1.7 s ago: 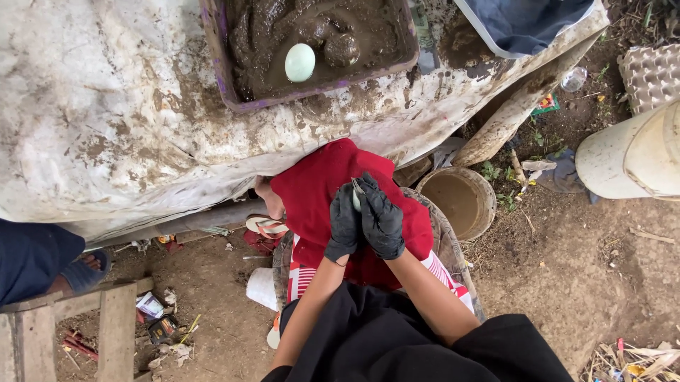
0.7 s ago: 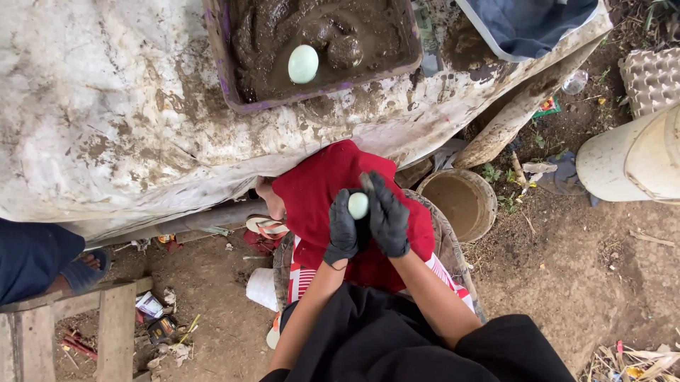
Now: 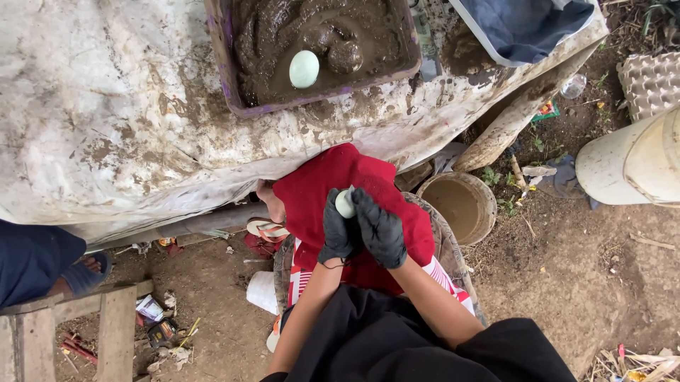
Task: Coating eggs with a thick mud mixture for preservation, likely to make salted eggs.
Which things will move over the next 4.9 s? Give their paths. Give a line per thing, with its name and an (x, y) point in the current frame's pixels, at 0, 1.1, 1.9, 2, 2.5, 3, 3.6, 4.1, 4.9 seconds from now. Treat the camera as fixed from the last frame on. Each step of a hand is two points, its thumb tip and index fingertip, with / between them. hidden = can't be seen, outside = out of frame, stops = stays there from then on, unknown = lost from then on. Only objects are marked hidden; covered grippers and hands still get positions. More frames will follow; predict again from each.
small grey sandpaper piece: (352, 193) (363, 199) (359, 194) hidden hidden hidden (355, 191) (374, 189) hidden
left hand: (337, 191)/(357, 186) (349, 196)/(359, 186) (342, 191)/(354, 185) (342, 192)/(353, 185) (343, 191)/(351, 182) (341, 195)/(345, 184) (344, 192)/(345, 177) (337, 188)/(356, 183) (336, 193)/(356, 186)
right hand: (359, 209)/(357, 192) (374, 201)/(373, 196) (359, 210)/(357, 203) (355, 214)/(352, 200) (358, 218)/(355, 198) (354, 224)/(349, 205) (362, 219)/(355, 199) (381, 202)/(383, 185) (363, 226)/(355, 199)

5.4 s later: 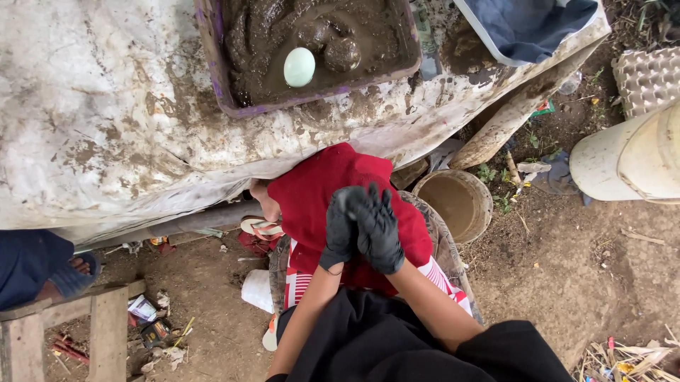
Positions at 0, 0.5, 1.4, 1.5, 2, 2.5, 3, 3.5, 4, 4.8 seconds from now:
small grey sandpaper piece: hidden hidden (352, 211) (338, 225) (340, 227) (346, 216) (351, 205) (356, 195) (359, 187) hidden
left hand: (345, 205)/(337, 190) (354, 195)/(342, 182) (333, 187)/(354, 181) (336, 185)/(355, 180) (334, 186)/(350, 183) (337, 187)/(350, 187) (340, 185)/(350, 189) (343, 188)/(349, 193) (343, 188)/(349, 192) (335, 193)/(350, 192)
right hand: (355, 219)/(349, 200) (358, 214)/(348, 195) (349, 215)/(345, 198) (342, 222)/(338, 201) (344, 225)/(342, 203) (349, 224)/(343, 205) (355, 217)/(350, 201) (357, 207)/(355, 191) (364, 207)/(360, 191) (349, 228)/(344, 209)

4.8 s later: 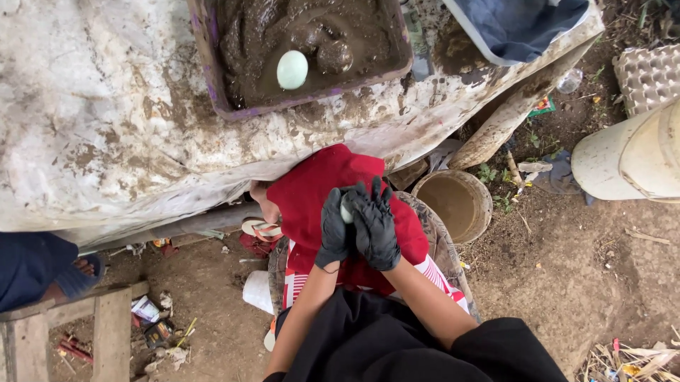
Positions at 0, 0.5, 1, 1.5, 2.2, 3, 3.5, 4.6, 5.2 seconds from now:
left hand: (333, 195)/(348, 194) (329, 196)/(349, 195) (327, 198)/(351, 197) (326, 197)/(358, 199) (344, 203)/(346, 201) (341, 202)/(343, 184) (351, 209)/(341, 193) (335, 199)/(342, 196) (335, 196)/(346, 193)
right hand: (346, 229)/(342, 211) (350, 223)/(346, 203) (348, 227)/(342, 206) (348, 225)/(339, 212) (351, 220)/(343, 207) (352, 227)/(343, 213) (355, 215)/(348, 200) (337, 236)/(335, 218) (342, 222)/(340, 200)

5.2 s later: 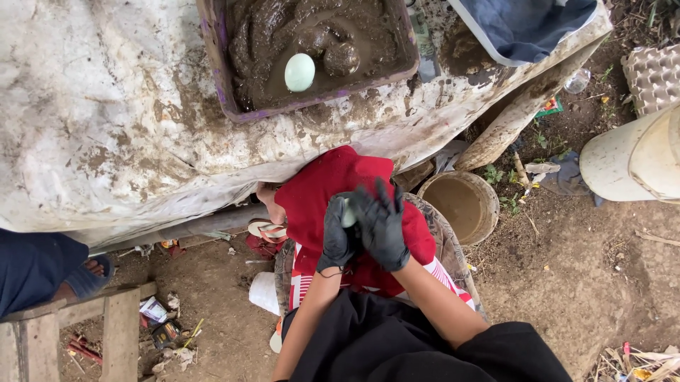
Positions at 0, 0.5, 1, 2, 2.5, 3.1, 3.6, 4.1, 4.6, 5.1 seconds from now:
small grey sandpaper piece: hidden (349, 229) (347, 237) (347, 236) (347, 237) (350, 237) (346, 239) (349, 216) (353, 194) (355, 216)
left hand: (341, 198)/(352, 194) (331, 198)/(355, 190) (364, 209)/(350, 190) (329, 199)/(349, 186) (336, 200)/(350, 191) (345, 207)/(352, 193) (329, 202)/(356, 190) (353, 195)/(333, 189) (360, 211)/(343, 192) (355, 206)/(342, 190)
right hand: (348, 223)/(346, 202) (352, 224)/(343, 206) (346, 234)/(342, 207) (348, 228)/(342, 210) (349, 229)/(341, 209) (351, 232)/(341, 210) (347, 229)/(343, 211) (348, 219)/(340, 208) (357, 211)/(348, 198) (354, 224)/(342, 206)

